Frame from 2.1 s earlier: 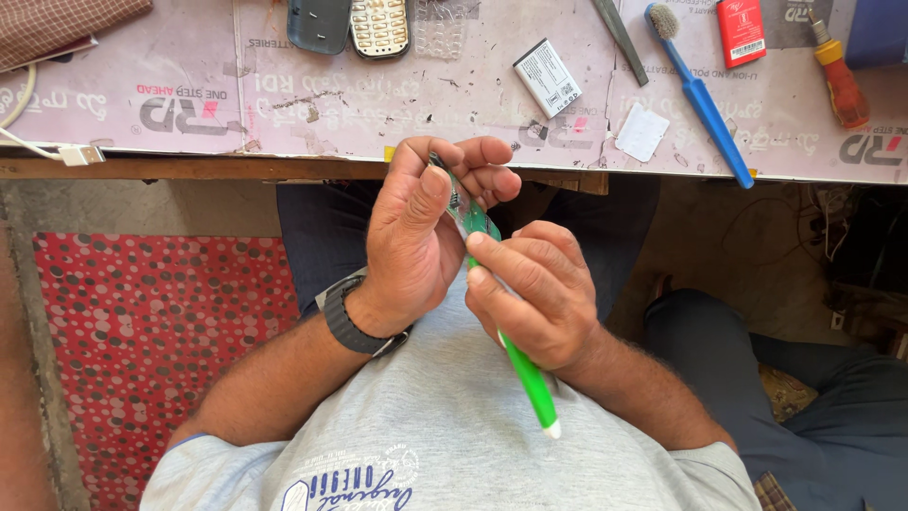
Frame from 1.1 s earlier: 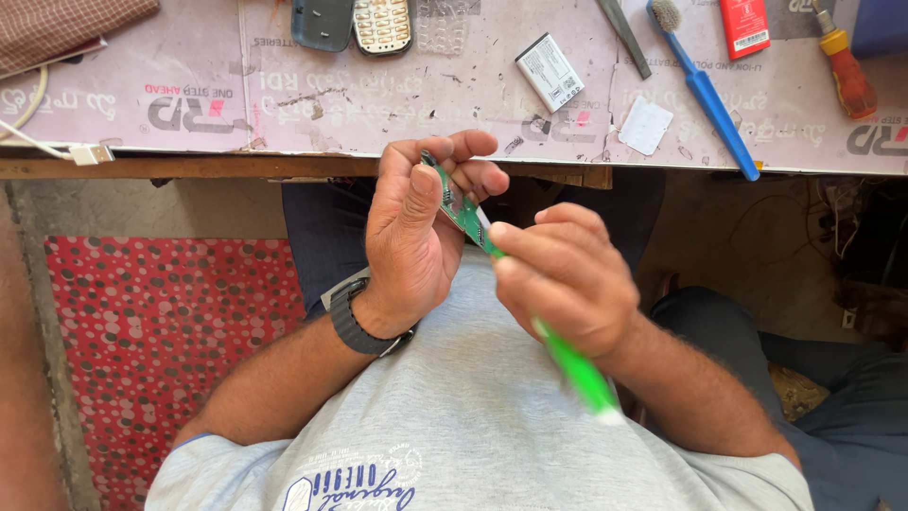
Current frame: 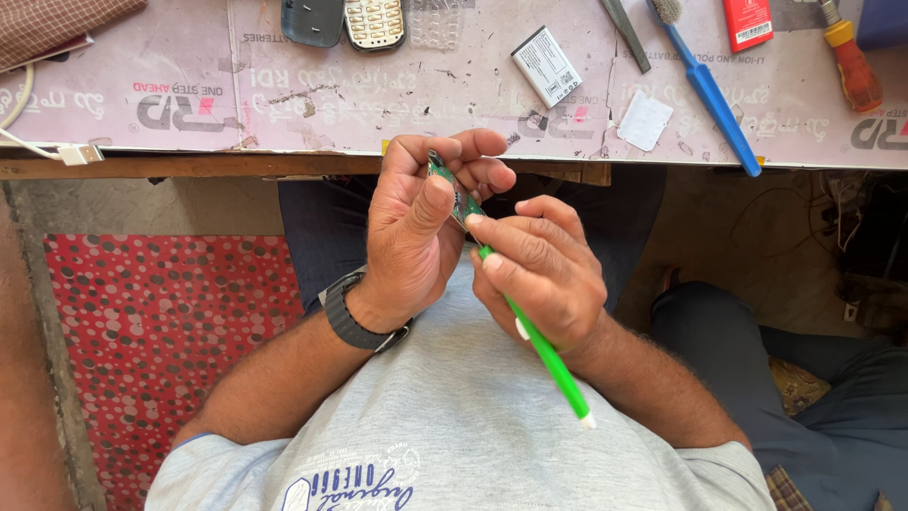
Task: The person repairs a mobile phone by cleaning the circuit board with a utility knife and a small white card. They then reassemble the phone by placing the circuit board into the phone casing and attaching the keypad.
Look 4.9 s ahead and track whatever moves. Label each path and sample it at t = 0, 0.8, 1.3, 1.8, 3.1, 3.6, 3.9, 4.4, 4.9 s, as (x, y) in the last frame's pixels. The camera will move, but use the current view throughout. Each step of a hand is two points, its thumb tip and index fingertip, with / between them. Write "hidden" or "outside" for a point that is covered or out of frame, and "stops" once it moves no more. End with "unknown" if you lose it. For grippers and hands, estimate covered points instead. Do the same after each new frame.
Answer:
green circuit board: (460, 199) (462, 205) (461, 212) (462, 210) (469, 225) stops
green utility knife: (525, 321) (511, 317) (591, 317) (570, 298) (612, 266) (619, 280) (618, 289) (596, 304) (598, 264)
left hand: (431, 184)/(453, 152) (436, 185)/(452, 151) (411, 176)/(460, 164) (402, 165)/(471, 165) (406, 148)/(493, 172) (421, 146)/(497, 201) (420, 144)/(492, 205) (406, 148)/(485, 201) (448, 172)/(476, 207)
right hand: (467, 252)/(492, 257) (467, 270)/(489, 281) (501, 264)/(537, 254) (481, 256)/(516, 247) (532, 240)/(553, 223) (527, 245)/(554, 237) (524, 249)/(553, 240) (512, 248)/(549, 244) (518, 241)/(541, 234)

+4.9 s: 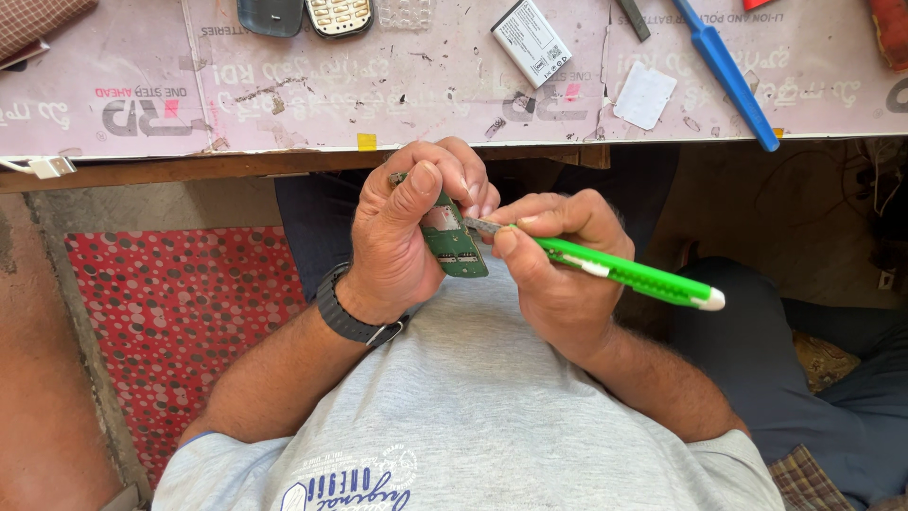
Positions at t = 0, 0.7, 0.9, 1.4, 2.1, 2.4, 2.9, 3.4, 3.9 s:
green utility knife: (593, 261) (585, 237) (591, 278) (593, 287) (596, 277) (603, 253) (602, 235) (604, 240) (588, 213)
left hand: (415, 173)/(453, 207) (418, 165)/(453, 212) (417, 170)/(454, 214) (414, 167)/(455, 213) (424, 160)/(464, 204) (426, 160)/(464, 208) (428, 165)/(463, 210) (427, 167)/(462, 214) (420, 151)/(462, 191)
right hand: (506, 238)/(530, 229) (510, 226)/(531, 224) (507, 242)/(535, 233) (506, 244)/(535, 235) (510, 231)/(536, 227) (519, 224)/(540, 220) (525, 219)/(546, 216) (535, 229)/(554, 224) (546, 202)/(550, 211)

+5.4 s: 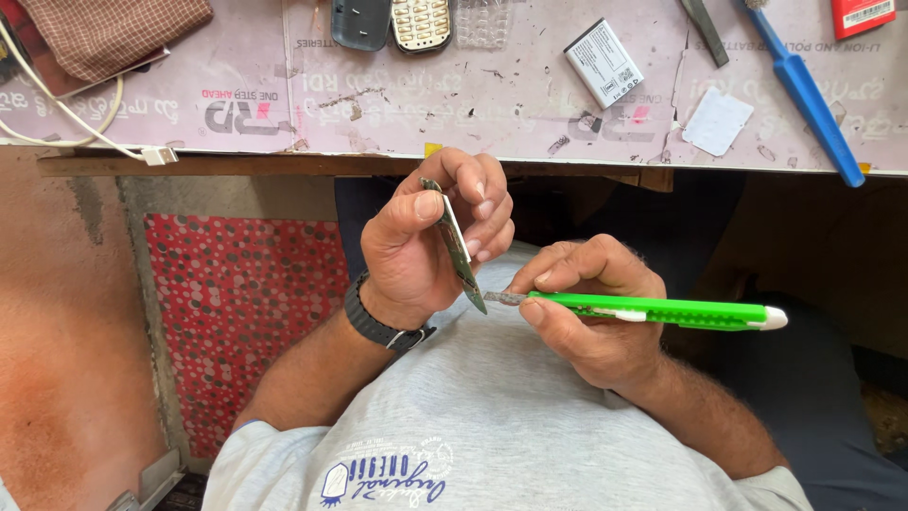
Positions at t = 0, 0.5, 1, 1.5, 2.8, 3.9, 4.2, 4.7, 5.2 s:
green circuit board: (455, 244) (460, 243) (462, 246) (463, 244) (467, 238) (487, 232) stops
green utility knife: (634, 308) (619, 330) (599, 330) (598, 324) (605, 296) (605, 299) (603, 302) (616, 285) (628, 266)
left hand: (426, 201)/(464, 206) (433, 209)/(457, 221) (432, 206)/(457, 218) (430, 204)/(456, 220) (430, 172)/(462, 218) (452, 159)/(480, 200) (455, 155)/(481, 197) (457, 154)/(479, 204) (459, 161)/(479, 209)
right hand: (531, 303)/(548, 286) (510, 283)/(548, 266) (494, 269)/(531, 264) (497, 271)/(532, 262) (510, 248)/(538, 245) (525, 237)/(559, 239) (524, 238)/(558, 240) (529, 228)/(555, 232) (543, 234)/(563, 232)

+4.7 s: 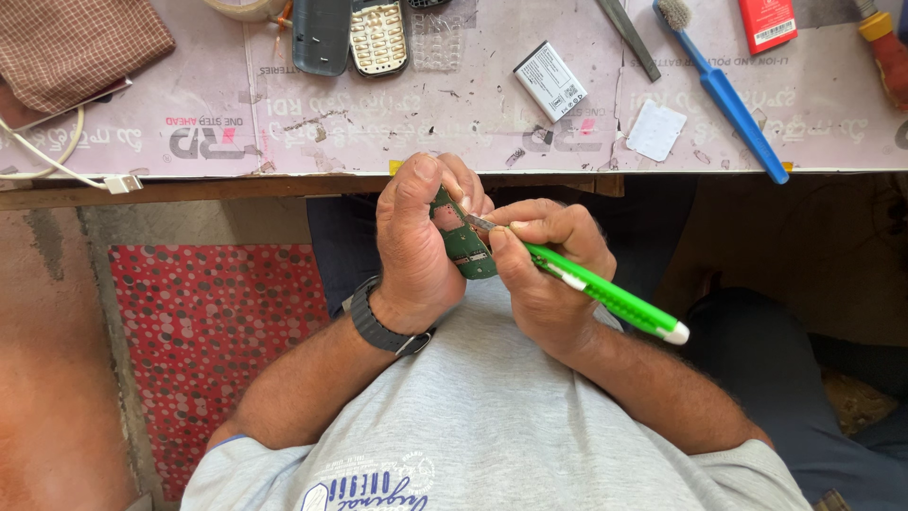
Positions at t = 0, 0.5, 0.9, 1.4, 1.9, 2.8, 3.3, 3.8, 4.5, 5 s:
green utility knife: (577, 277) (587, 259) (586, 251) (586, 246) (585, 239) (592, 249) (597, 255) (568, 218) stops
left hand: (423, 163)/(447, 209) (425, 169)/(447, 214) (426, 167)/(448, 212) (426, 169)/(448, 216) (427, 168)/(448, 215) (445, 177)/(464, 217) (443, 175)/(465, 213) stops
right hand: (495, 229)/(519, 232) (508, 234)/(526, 232) (508, 230)/(529, 227) (508, 229)/(528, 226) (508, 225)/(529, 228) (518, 237)/(536, 231) (518, 238)/(539, 231) (526, 208)/(532, 217) stops

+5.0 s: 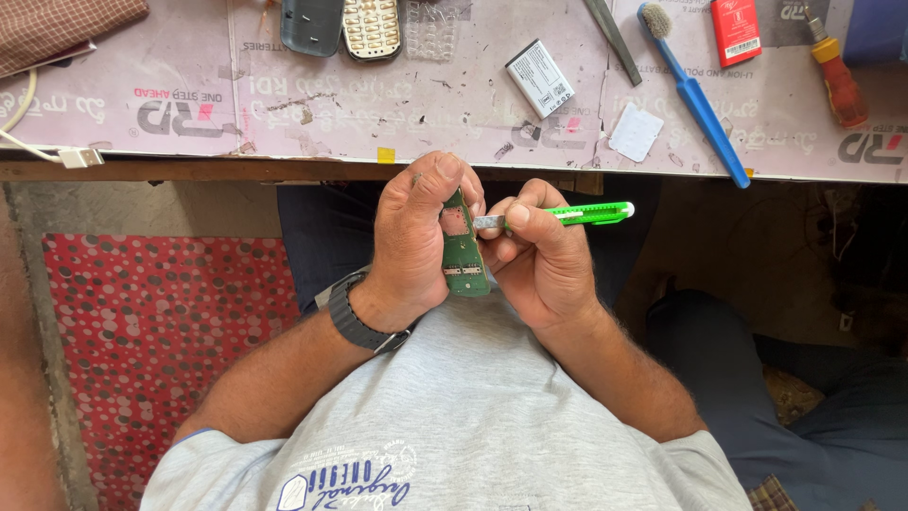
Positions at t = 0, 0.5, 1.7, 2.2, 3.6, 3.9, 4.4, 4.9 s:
green circuit board: (460, 240) (438, 170) (346, 101) (390, 195) (441, 227) stops
green utility knife: (555, 216) (605, 217) (619, 219) (583, 195) (599, 232) (601, 239) (597, 234) (597, 226)
left hand: (446, 164)/(461, 204) (486, 84)/(468, 135) outside/(371, 60) (390, 102)/(409, 149) (464, 160)/(463, 195) (464, 156)/(466, 190) (454, 146)/(459, 186) (450, 140)/(463, 185)
right hand: (521, 209)/(523, 217) (568, 199)/(571, 213) (573, 204)/(576, 205) (532, 195)/(536, 183) (498, 223)/(518, 213) (499, 224)/(519, 215) (500, 222)/(519, 213) (507, 222)/(526, 209)

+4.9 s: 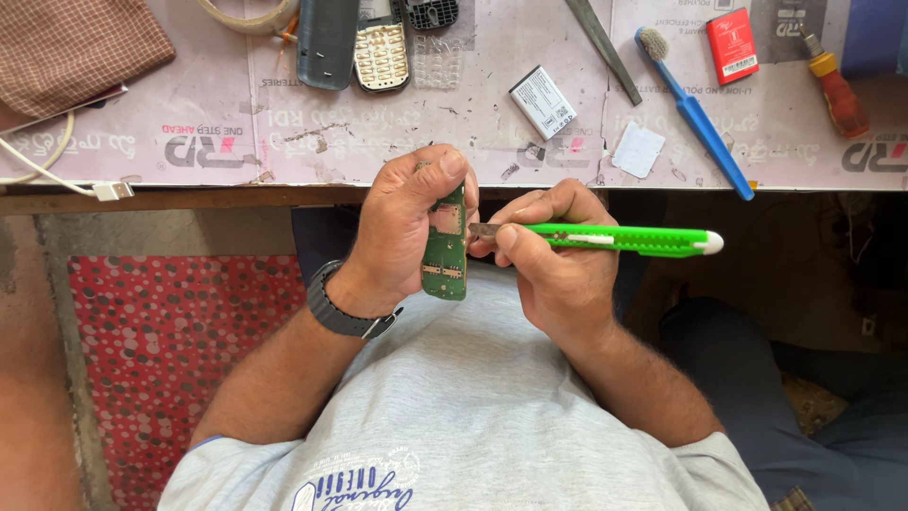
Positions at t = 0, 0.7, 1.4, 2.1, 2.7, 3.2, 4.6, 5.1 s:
green circuit board: (447, 238) (450, 236) (452, 233) (461, 252) (464, 252) (465, 246) (467, 238) (467, 238)
green utility knife: (594, 236) (597, 248) (594, 245) (616, 272) (621, 269) (619, 263) (604, 250) (598, 279)
left hand: (449, 156)/(463, 199) (455, 165)/(466, 205) (464, 170)/(467, 203) (467, 188)/(478, 232) (469, 173)/(482, 229) (467, 168)/(481, 220) (474, 175)/(478, 210) (477, 174)/(477, 211)
right hand: (506, 233)/(525, 220) (501, 237)/(519, 228) (500, 233)/(516, 226) (517, 250)/(540, 243) (519, 251)/(541, 242) (517, 245)/(538, 240) (509, 236)/(528, 230) (507, 237)/(527, 236)

